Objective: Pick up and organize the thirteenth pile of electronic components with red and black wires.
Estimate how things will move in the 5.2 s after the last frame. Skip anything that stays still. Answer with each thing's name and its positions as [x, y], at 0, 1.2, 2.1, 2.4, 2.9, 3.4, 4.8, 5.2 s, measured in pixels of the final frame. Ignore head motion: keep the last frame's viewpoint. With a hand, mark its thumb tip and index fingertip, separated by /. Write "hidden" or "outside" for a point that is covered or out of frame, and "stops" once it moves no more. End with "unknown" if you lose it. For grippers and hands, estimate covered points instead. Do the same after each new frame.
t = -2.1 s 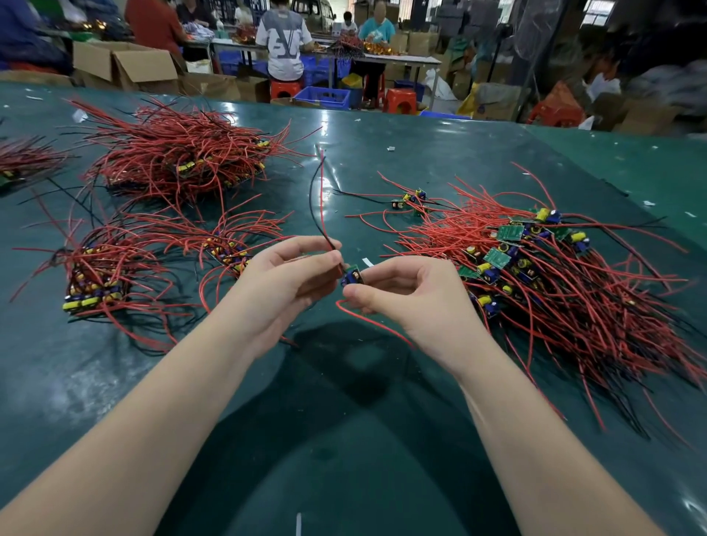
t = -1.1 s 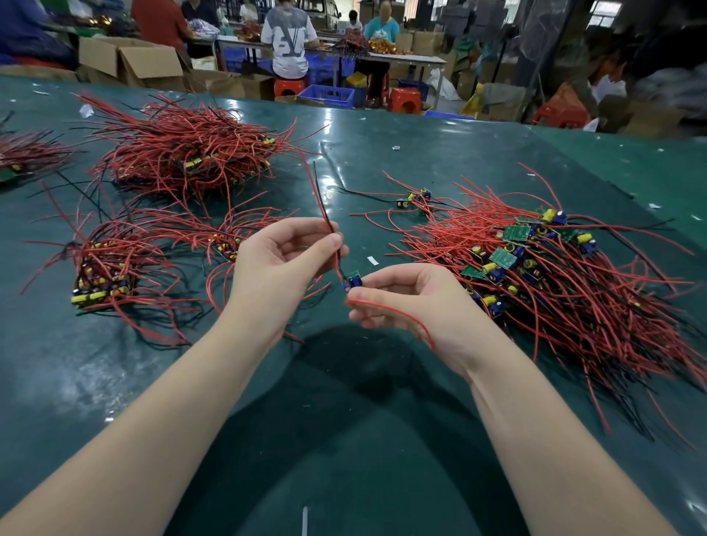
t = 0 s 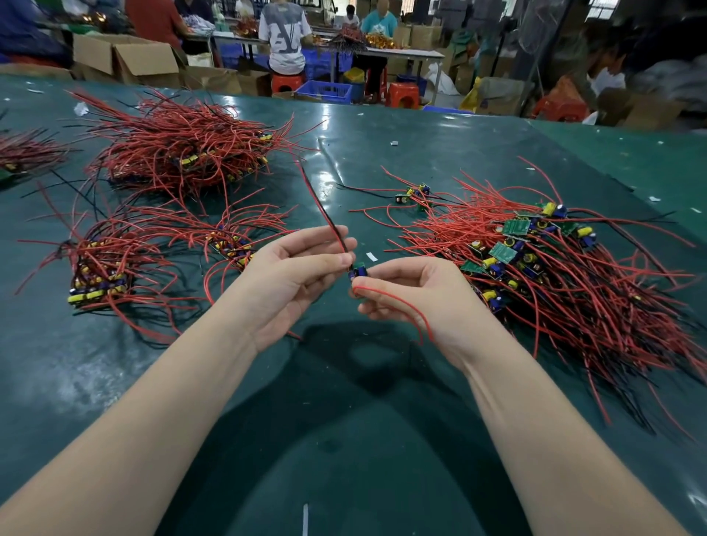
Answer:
small circuit board with red and black wires: [358, 273] [359, 276] [349, 289] [344, 296] [345, 296] [348, 295] [351, 298] [353, 289]
left hand: [347, 265]/[352, 237] [336, 242]/[346, 231] [318, 228]/[323, 216] [319, 235]/[320, 222] [314, 228]/[322, 211] [307, 225]/[304, 207] [274, 204]/[275, 199] [276, 203]/[276, 193]
right hand: [353, 286]/[356, 287] [354, 290]/[355, 287] [344, 307]/[350, 300] [339, 315]/[346, 304] [341, 316]/[349, 303] [345, 318]/[352, 304] [349, 321]/[355, 307] [352, 305]/[355, 296]

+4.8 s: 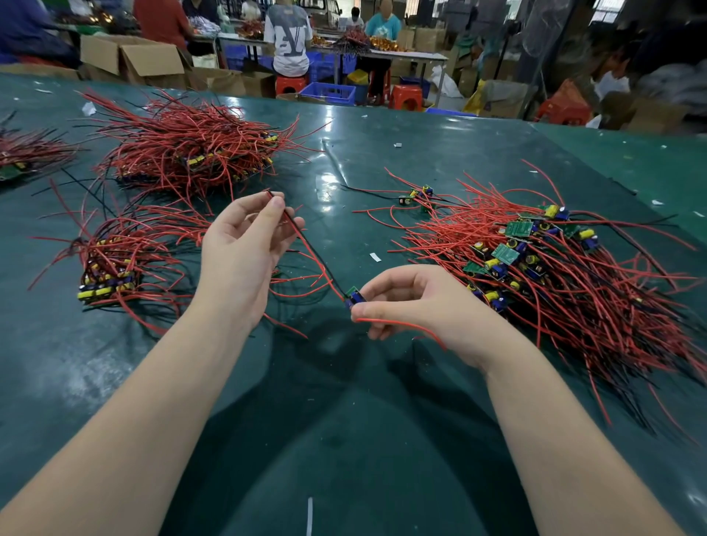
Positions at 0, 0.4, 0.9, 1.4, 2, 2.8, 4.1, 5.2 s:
small circuit board with red and black wires: [355, 296] [357, 288] [376, 249] [371, 243] [387, 250] [393, 249] [377, 266] [364, 242]
left hand: [280, 203]/[281, 199] [282, 203]/[282, 193] [338, 231]/[348, 234] [373, 265]/[386, 269] [382, 271]/[406, 274] [379, 255]/[389, 279] [372, 258]/[387, 268] [359, 247]/[355, 227]
right hand: [353, 319]/[358, 306] [356, 304]/[358, 295] [380, 256]/[379, 248] [377, 256]/[378, 246] [388, 241]/[378, 250] [404, 234]/[392, 246] [371, 269]/[380, 248] [373, 260]/[354, 275]

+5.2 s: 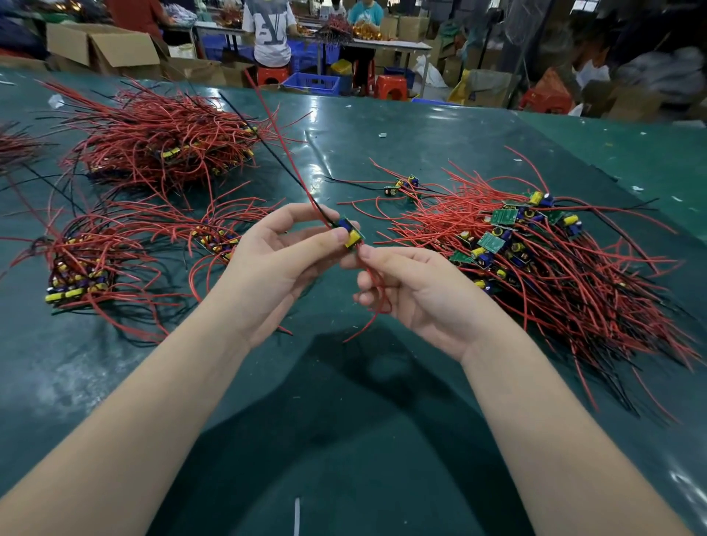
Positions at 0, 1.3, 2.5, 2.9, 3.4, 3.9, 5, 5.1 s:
small circuit board with red and black wires: [348, 233] [341, 226] [362, 252] [364, 257] [356, 243] [356, 248] [329, 227] [331, 229]
left hand: [343, 238]/[339, 218] [339, 232]/[338, 209] [363, 266]/[357, 251] [358, 259]/[357, 249] [361, 254]/[349, 237] [358, 258]/[346, 244] [326, 229]/[331, 228] [329, 231]/[336, 231]
right hand: [358, 251]/[339, 268] [376, 232]/[372, 223] [389, 232]/[388, 237] [403, 229]/[400, 229] [403, 222]/[405, 214] [413, 217]/[413, 218] [431, 204]/[426, 195] [433, 203]/[431, 193]

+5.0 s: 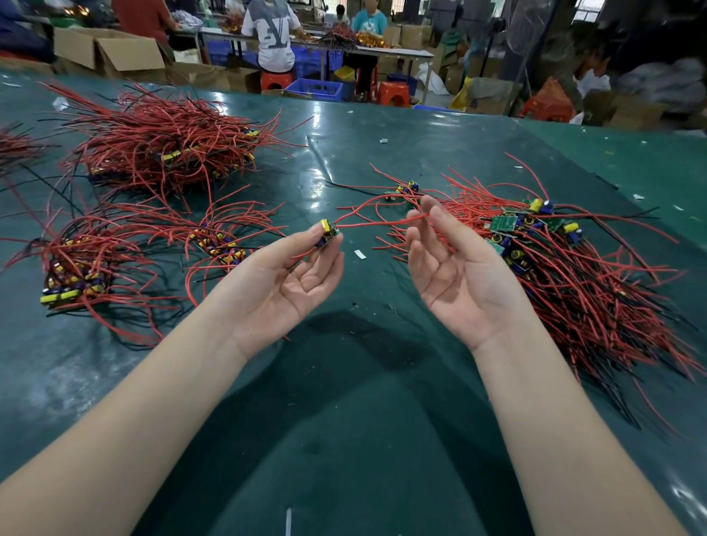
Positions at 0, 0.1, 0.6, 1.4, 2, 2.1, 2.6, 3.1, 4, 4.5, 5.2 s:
small circuit board with red and black wires: [326, 232] [328, 234] [339, 242] [343, 253] [337, 247] [335, 241] [352, 254] [359, 262] [361, 264] [357, 256] [358, 266]
left hand: [323, 234]/[328, 233] [326, 236]/[333, 236] [335, 243]/[335, 239] [341, 258]/[334, 248] [336, 253]/[326, 243] [335, 251]/[324, 238] [359, 267]/[348, 252] [358, 272]/[357, 252] [368, 280]/[355, 261] [368, 272]/[355, 252] [364, 280]/[353, 262]
right hand: [429, 210]/[423, 201] [431, 210]/[429, 199] [431, 226]/[435, 216] [454, 220]/[451, 221] [456, 219]/[473, 213] [446, 213]/[454, 210] [386, 241]/[387, 247] [393, 237]/[389, 242] [413, 229]/[416, 226] [439, 213]/[437, 209] [443, 223]/[452, 214]

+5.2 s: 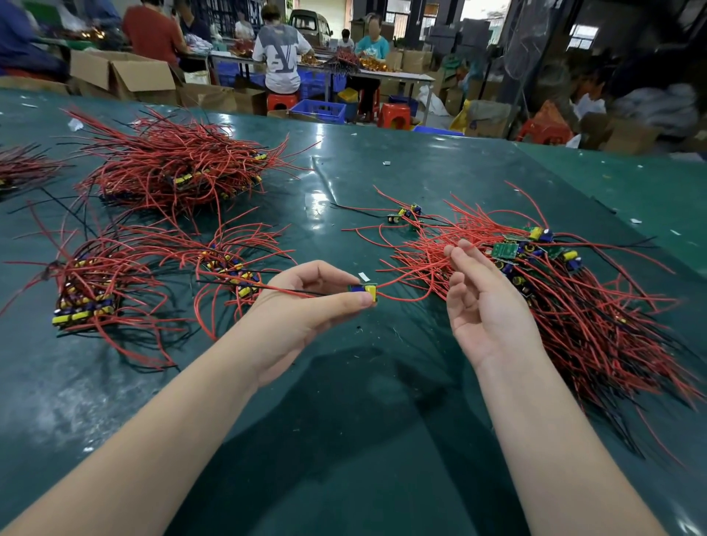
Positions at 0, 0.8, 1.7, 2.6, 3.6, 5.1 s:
small circuit board with red and black wires: [365, 292] [351, 275] [350, 276] [340, 265] [361, 286] [359, 284]
left hand: [371, 308]/[360, 288] [345, 286]/[344, 273] [350, 287]/[338, 270] [340, 276]/[330, 260] [362, 298]/[350, 281] [357, 295]/[350, 280]
right hand: [446, 250]/[455, 242] [419, 259]/[409, 244] [418, 263]/[426, 263] [415, 252]/[405, 251] [397, 269]/[408, 261] [457, 245]/[462, 236]

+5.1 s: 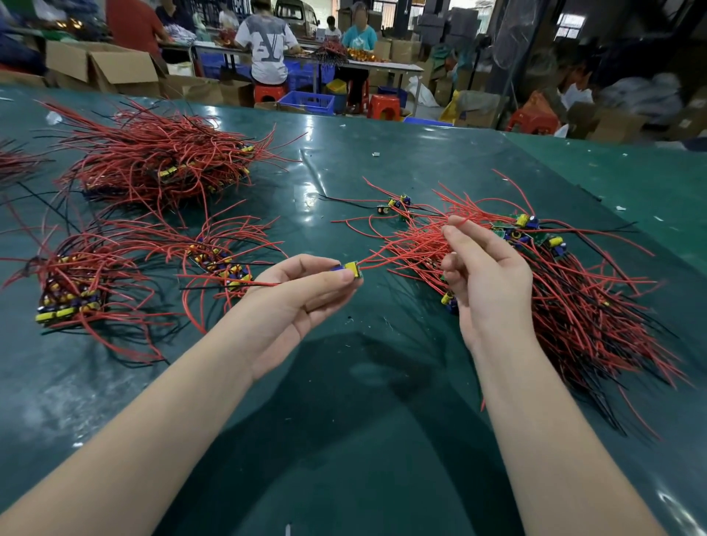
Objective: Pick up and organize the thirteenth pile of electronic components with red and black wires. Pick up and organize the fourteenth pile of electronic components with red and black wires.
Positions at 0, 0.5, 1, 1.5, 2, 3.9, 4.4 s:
small circuit board with red and black wires: [347, 271] [357, 249] [528, 120] [512, 231] hidden [511, 231] [511, 231]
strip of joined circuit boards with red and black wires: [223, 267] [223, 267] [223, 267] [223, 267] [204, 253] [319, 245] [328, 276]
left hand: [345, 282]/[338, 268] [361, 285]/[351, 238] [353, 304]/[366, 283] [320, 276]/[338, 265] [247, 255]/[253, 257] [313, 248]/[316, 234] unknown
right hand: [444, 231]/[449, 222] [368, 255]/[369, 247] [540, 101]/[530, 118] [512, 241]/[508, 229] [422, 214]/[407, 206] [361, 274]/[350, 246] [360, 274]/[344, 258]

